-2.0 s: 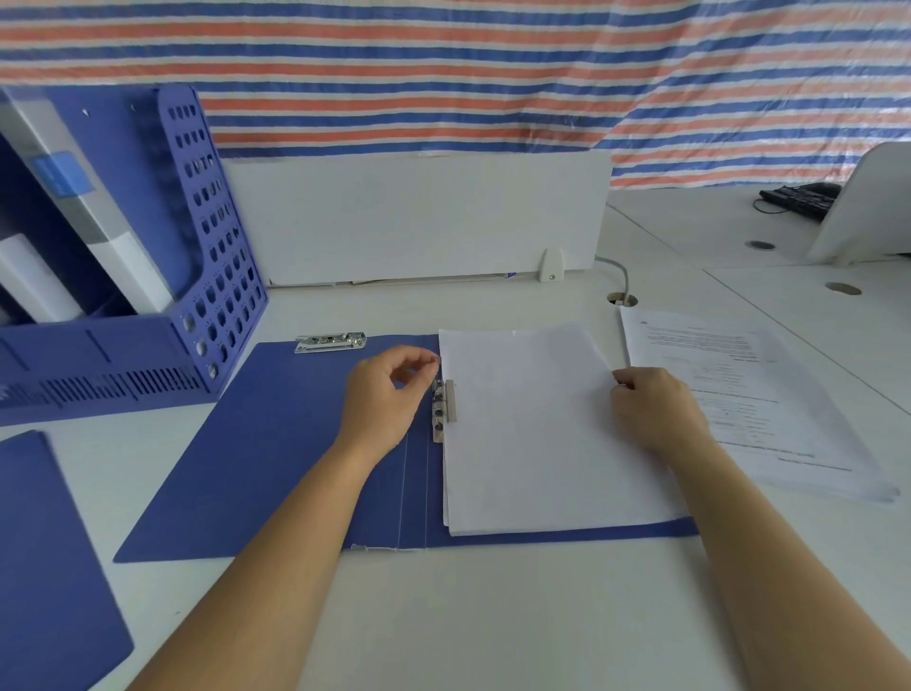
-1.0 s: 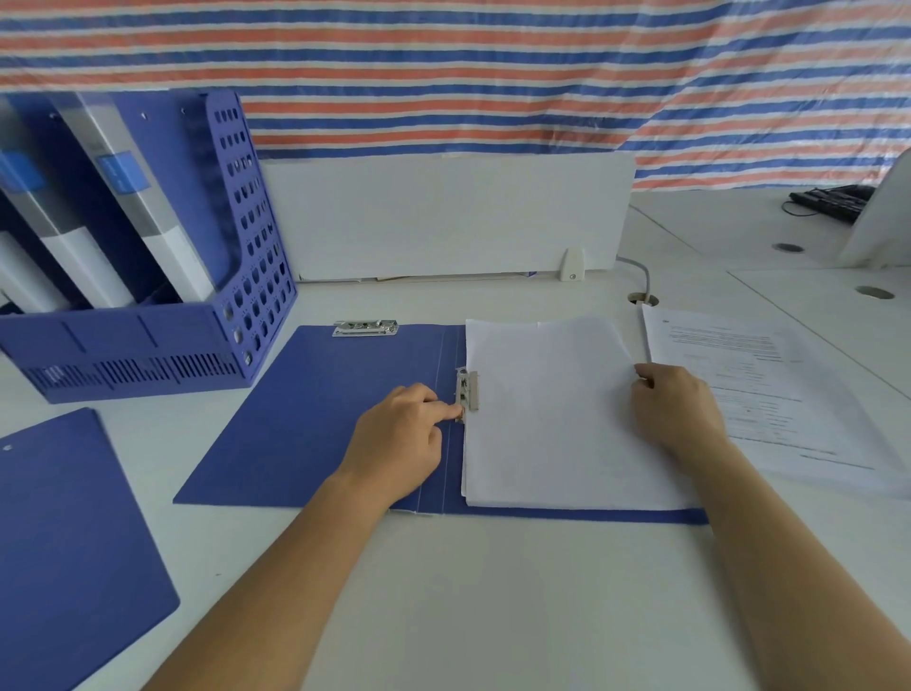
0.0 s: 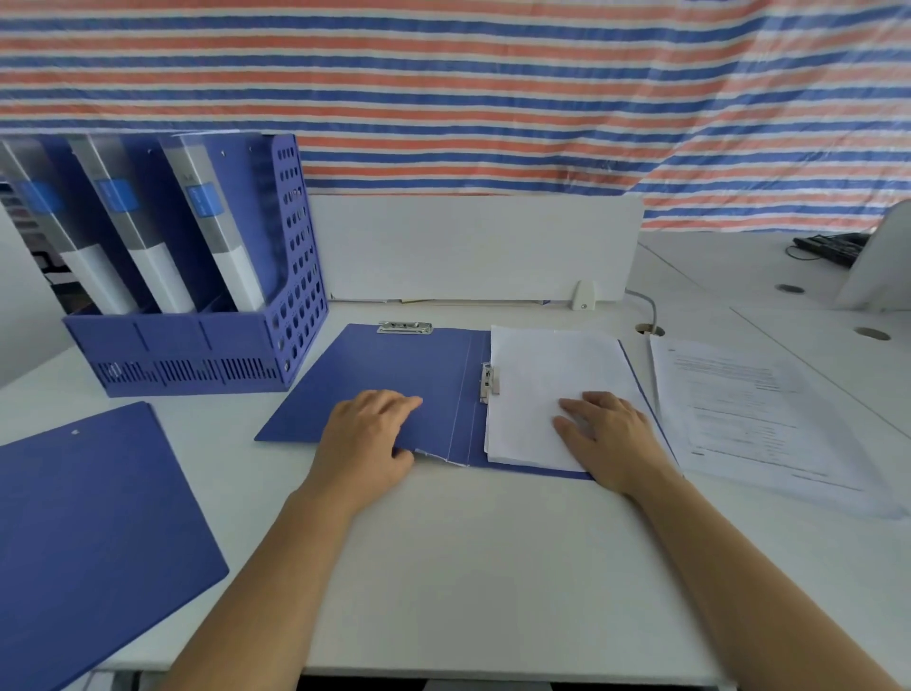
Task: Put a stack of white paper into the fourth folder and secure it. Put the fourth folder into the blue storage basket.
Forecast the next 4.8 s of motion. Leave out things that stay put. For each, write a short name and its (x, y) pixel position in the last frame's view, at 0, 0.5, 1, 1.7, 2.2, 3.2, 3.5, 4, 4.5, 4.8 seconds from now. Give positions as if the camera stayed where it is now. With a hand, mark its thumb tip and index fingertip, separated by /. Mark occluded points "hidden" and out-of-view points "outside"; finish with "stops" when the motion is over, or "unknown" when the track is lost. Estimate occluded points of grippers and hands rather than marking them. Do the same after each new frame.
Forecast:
blue clip folder: (467, 403) (474, 390) (523, 401) (489, 327) (471, 313) outside outside outside outside (98, 106)
blue clip folder: (221, 221) (221, 221) (221, 221) (221, 221) (221, 221) (221, 221) (221, 221) (212, 212) (260, 217) (272, 223)
left hand: (403, 446)/(417, 395) (410, 355)/(319, 324) (448, 372)/(442, 384) (415, 348)/(416, 323) (398, 341)/(396, 333) outside outside outside (14, 143)/(3, 149) (126, 152)/(113, 153)
right hand: (561, 417)/(563, 402) (588, 410)/(617, 388) (626, 375)/(610, 393) (583, 375)/(583, 356) (551, 354)/(539, 345) (332, 382)/(351, 354) (255, 301)/(293, 265) (199, 178)/(244, 110) (240, 151)/(257, 129) (257, 156)/(265, 129)

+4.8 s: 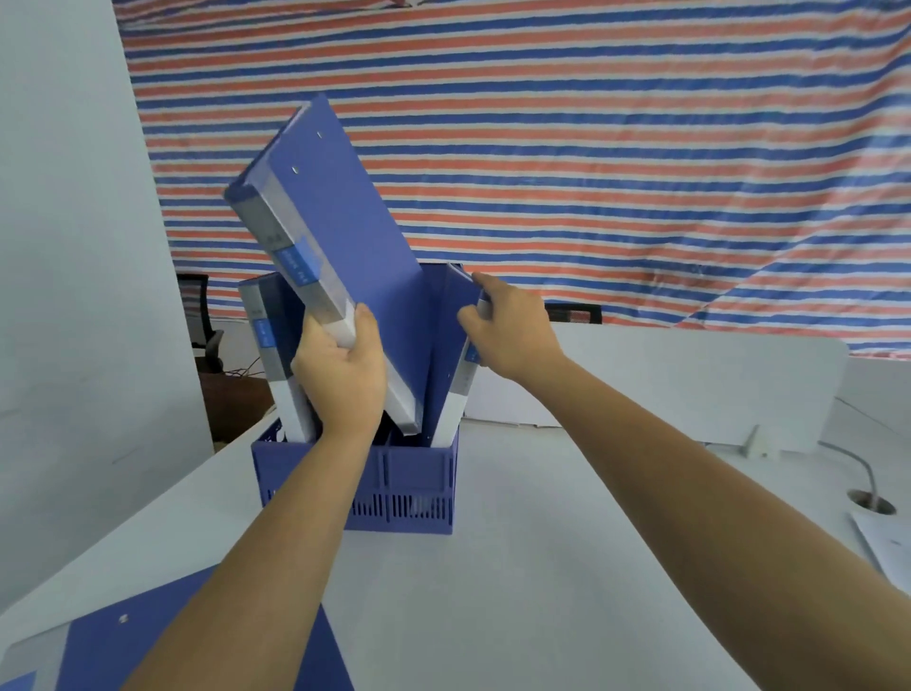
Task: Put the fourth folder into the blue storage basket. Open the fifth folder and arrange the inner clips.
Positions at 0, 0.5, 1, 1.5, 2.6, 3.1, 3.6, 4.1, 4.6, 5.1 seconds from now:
blue clip folder: (346, 264) (430, 360) stops
blue clip folder: (142, 634) (142, 634) (142, 634) outside (805, 679) (787, 613) (681, 589) (675, 591) (688, 657) (708, 668)
left hand: (359, 304)/(342, 302) (405, 362)/(426, 392) (261, 515)/(255, 544) (350, 612)/(322, 581) outside/(706, 638) (714, 629)/(650, 560) (581, 601)/(597, 642) (681, 583)/(693, 547) (701, 671)/(700, 613) outside/(723, 633)
right hand: (463, 301)/(470, 275) (472, 294)/(473, 262) (420, 542)/(412, 522) outside/(485, 632) (851, 630)/(821, 614) outside/(856, 627) (858, 674)/(809, 603) (836, 658)/(792, 613) (825, 661)/(789, 620) (815, 665)/(781, 627)

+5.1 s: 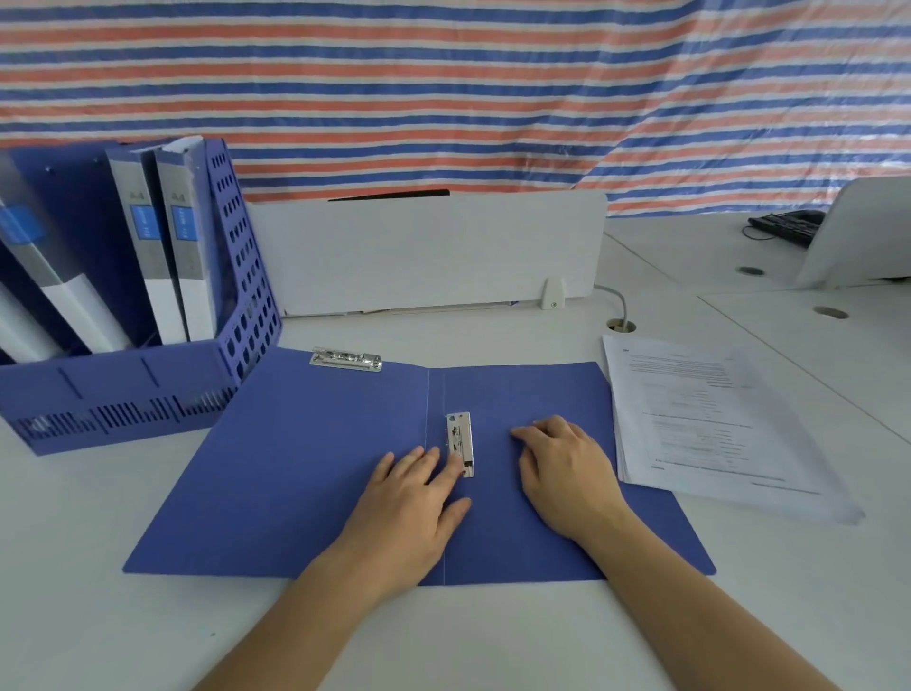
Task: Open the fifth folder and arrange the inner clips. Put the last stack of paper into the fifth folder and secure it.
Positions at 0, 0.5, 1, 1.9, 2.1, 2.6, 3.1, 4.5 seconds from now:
stack of printed paper: (715, 422) (715, 422) (715, 422) (700, 421) (699, 369) (635, 282) (578, 368) (578, 455)
left hand: (470, 492)/(460, 438) (447, 379)/(442, 383) (511, 375)/(519, 367) (642, 476)/(634, 437) (628, 443)/(610, 404) (538, 301)/(511, 269) (490, 342)/(496, 329) (433, 428)/(433, 392)
right hand: (526, 443)/(515, 425) (528, 439)/(514, 423) (663, 403)/(659, 385) (796, 437)/(787, 446) (799, 383)/(792, 401) (758, 309)/(746, 324) (681, 364)/(659, 357) (652, 417)/(634, 424)

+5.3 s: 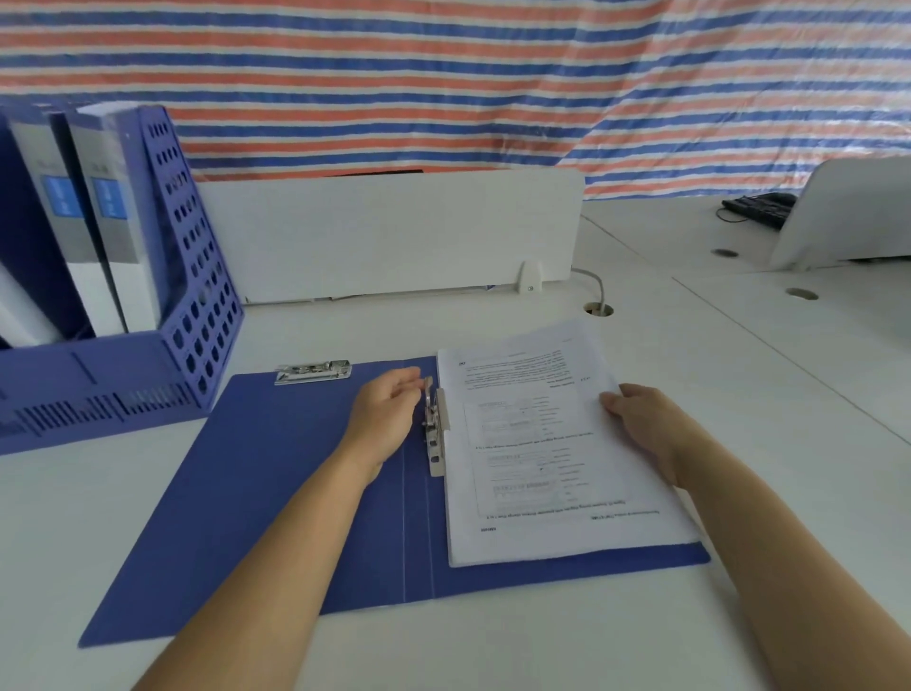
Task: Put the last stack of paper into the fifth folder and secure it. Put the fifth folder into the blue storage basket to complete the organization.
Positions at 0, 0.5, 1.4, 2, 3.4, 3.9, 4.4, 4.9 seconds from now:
blue clip folder: (413, 484) (413, 484) (417, 483) (420, 452) (480, 432) (494, 433) (443, 362) (375, 352)
stack of printed paper: (552, 445) (546, 452) (547, 454) (539, 416) (522, 417) hidden hidden hidden
left hand: (411, 388)/(417, 367) (416, 375)/(417, 362) (412, 475)/(445, 454) (408, 447)/(433, 421) (425, 396)/(283, 320) (393, 401)/(368, 395) (376, 377)/(364, 342) (313, 390)/(303, 388)
right hand: (606, 398)/(591, 412) (598, 399)/(585, 416) (601, 402)/(591, 417) (590, 378)/(623, 358) (536, 418)/(559, 379) (587, 380)/(579, 370) (537, 367)/(524, 373) (495, 357)/(482, 359)

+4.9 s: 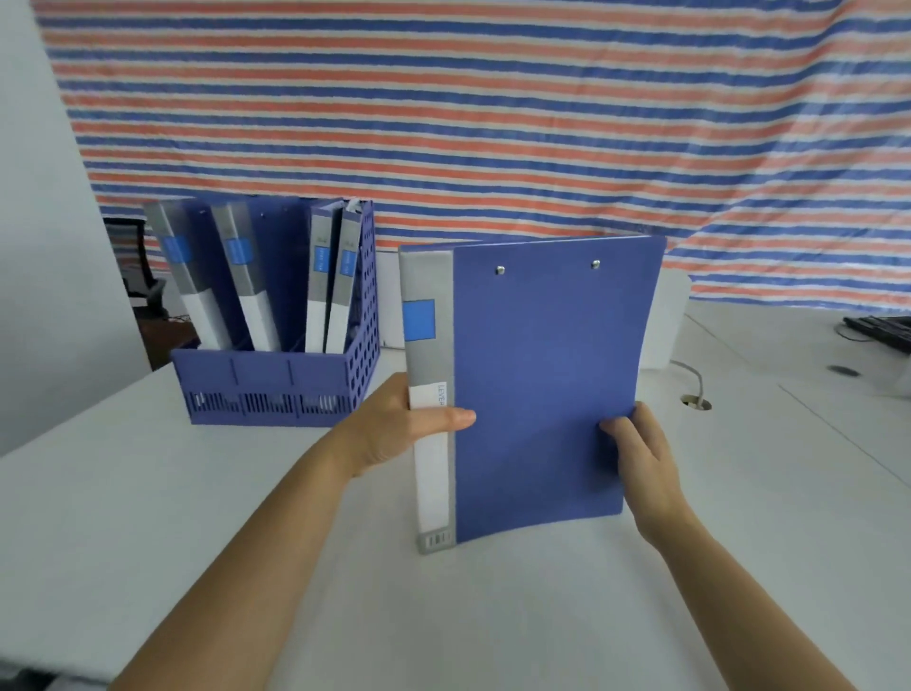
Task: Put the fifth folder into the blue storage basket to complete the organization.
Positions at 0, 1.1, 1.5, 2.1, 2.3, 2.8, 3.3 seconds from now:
blue clip folder: (527, 392) (131, 166) (236, 193) (196, 169) (177, 160) (264, 246) (268, 273)
left hand: (476, 411)/(462, 410) (187, 251)/(183, 256) (253, 247)/(253, 264) (227, 221)/(226, 249) (215, 222)/(218, 257) (277, 282)/(270, 294) (292, 359)/(271, 335)
right hand: (605, 418)/(593, 418) (339, 415)/(352, 366) (338, 416)/(351, 360) (337, 426)/(352, 367) (337, 426)/(352, 367) (337, 429)/(350, 369) (353, 429)/(358, 389)

